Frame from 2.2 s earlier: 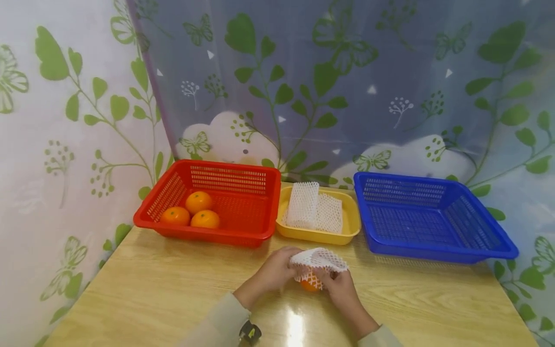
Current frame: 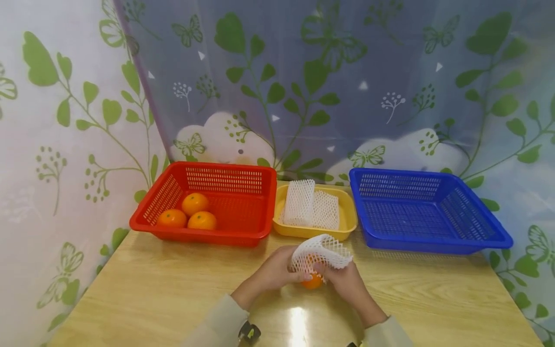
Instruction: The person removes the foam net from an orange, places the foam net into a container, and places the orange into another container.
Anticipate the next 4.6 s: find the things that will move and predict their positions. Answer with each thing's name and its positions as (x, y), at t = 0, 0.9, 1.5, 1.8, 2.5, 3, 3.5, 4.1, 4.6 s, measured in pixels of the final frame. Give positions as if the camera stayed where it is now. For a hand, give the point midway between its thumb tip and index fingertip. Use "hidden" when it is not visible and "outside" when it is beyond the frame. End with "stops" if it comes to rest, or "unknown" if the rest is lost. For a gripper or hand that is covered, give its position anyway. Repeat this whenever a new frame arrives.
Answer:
white foam net: (320, 254) (324, 250) (323, 248) (325, 248) (327, 241) (326, 239) (328, 213) (324, 200) (325, 205)
right hand: (314, 252) (319, 250) (318, 250) (322, 246) (333, 245) (343, 235) (344, 211) (338, 196) (326, 195)

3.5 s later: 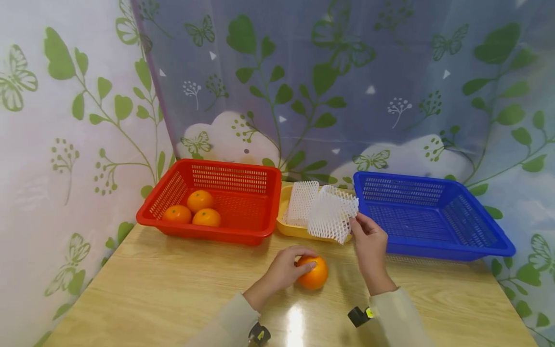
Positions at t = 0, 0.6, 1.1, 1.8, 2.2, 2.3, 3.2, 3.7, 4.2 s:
white foam net: (332, 214) (328, 202) (329, 206) (324, 204) (324, 204) (323, 204) (328, 205) stops
orange: (312, 273) (312, 273) (312, 273) (312, 273) (313, 273) (313, 272) (290, 286) (262, 243) (238, 201)
left hand: (315, 256) (315, 257) (315, 257) (315, 260) (316, 262) (315, 263) (295, 276) (263, 230) (243, 195)
right hand: (348, 213) (342, 198) (330, 197) (318, 203) (322, 198) (322, 195) (274, 213) stops

